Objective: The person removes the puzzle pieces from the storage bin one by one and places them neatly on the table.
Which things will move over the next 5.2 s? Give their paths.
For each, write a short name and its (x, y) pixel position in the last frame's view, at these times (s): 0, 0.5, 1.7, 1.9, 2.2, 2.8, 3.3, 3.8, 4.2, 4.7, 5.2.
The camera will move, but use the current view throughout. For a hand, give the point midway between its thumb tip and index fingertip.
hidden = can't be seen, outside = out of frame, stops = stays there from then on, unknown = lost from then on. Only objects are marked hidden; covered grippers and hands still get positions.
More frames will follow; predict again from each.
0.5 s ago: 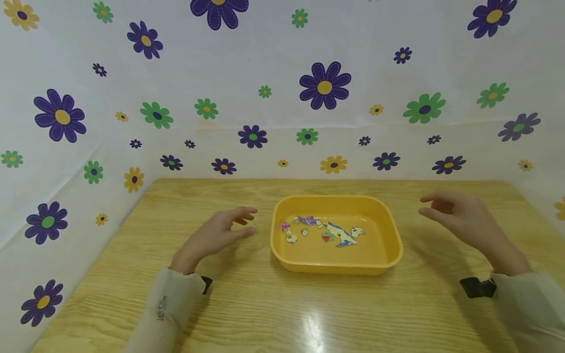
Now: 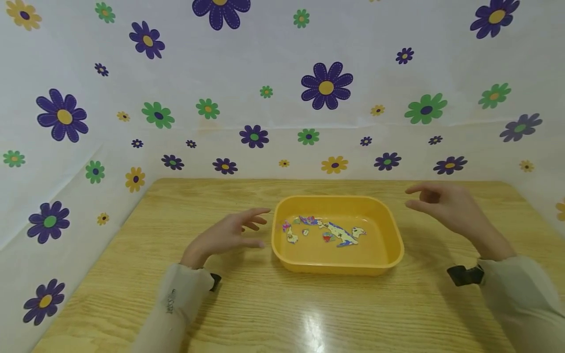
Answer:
long white and blue fish-shaped puzzle piece: (341, 232) (341, 232) (341, 232) (341, 232) (341, 232) (341, 232) (341, 232) (340, 230) (338, 229) (339, 223) (345, 207)
left hand: (269, 224) (276, 223) (281, 227) stops
right hand: (404, 197) (394, 196) (364, 210) (361, 212) (357, 215) (346, 225) (339, 231) (336, 232) (338, 234) (341, 228) (346, 214)

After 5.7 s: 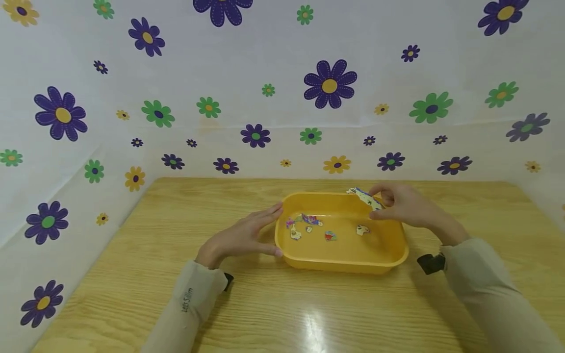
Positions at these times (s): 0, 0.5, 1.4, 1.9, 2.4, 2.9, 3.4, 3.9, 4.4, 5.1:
long white and blue fish-shaped puzzle piece: (366, 198) (391, 192) (419, 199) (423, 203) (421, 211) (424, 216) stops
right hand: (367, 207) (389, 198) (415, 205) (422, 209) (426, 213) (416, 203) (398, 195) (379, 198) (364, 204) (353, 217)

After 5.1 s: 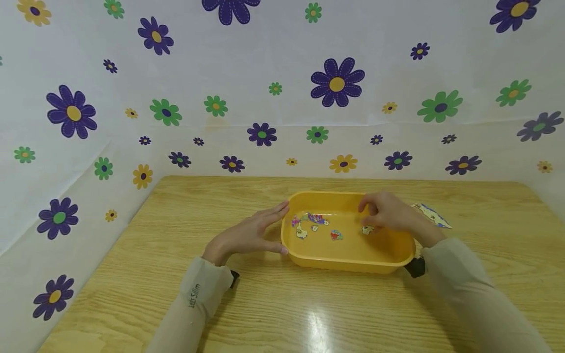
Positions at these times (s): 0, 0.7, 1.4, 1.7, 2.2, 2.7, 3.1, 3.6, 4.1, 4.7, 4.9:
small white puzzle piece: (368, 229) (366, 230) (361, 234) (355, 234) (355, 234) (355, 234) (355, 230) (357, 218) (370, 207) (380, 202) (383, 197)
right hand: (359, 217) (364, 217) (359, 219) (354, 219) (353, 229) (353, 234) (353, 232) (353, 219) (366, 209) (376, 203) (381, 199)

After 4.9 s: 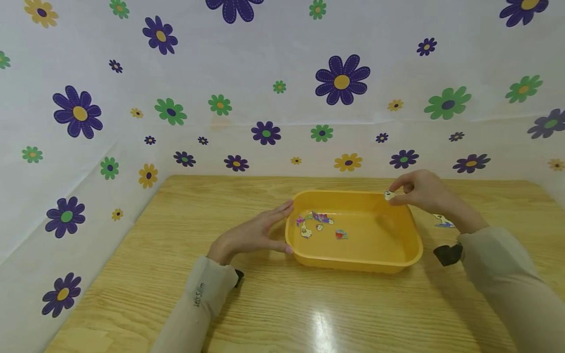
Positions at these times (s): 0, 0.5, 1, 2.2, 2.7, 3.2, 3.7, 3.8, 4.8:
small white puzzle piece: (389, 195) (406, 194) (423, 196) hidden hidden (454, 212) stops
right hand: (386, 197) (402, 195) (420, 197) unknown

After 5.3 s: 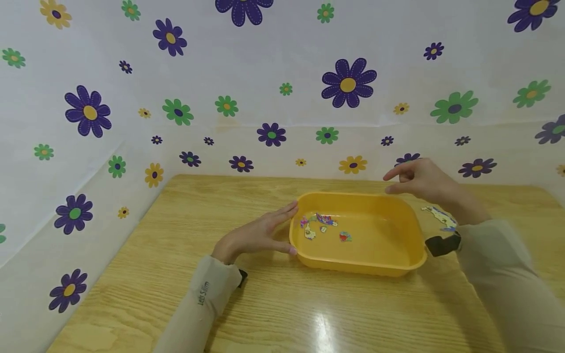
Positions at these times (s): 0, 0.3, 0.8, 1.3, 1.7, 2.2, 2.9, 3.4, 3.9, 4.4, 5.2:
right hand: (382, 185) (370, 188) (360, 193) (350, 213) (349, 225) (347, 233) (345, 237) (346, 238) stops

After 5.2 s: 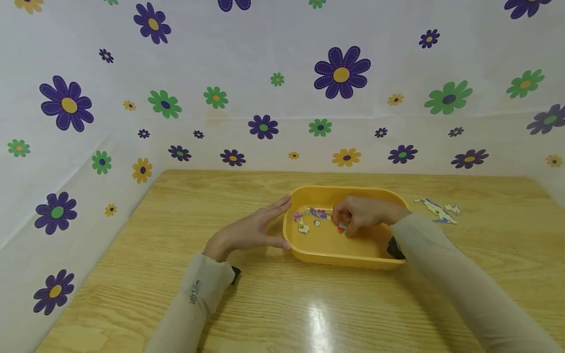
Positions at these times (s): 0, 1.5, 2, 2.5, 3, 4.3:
small red and green puzzle piece: (343, 227) (343, 204) (352, 190) (379, 179) (396, 179) (417, 197)
right hand: (343, 230) (342, 207) (351, 193) (376, 183) (392, 182) (413, 199)

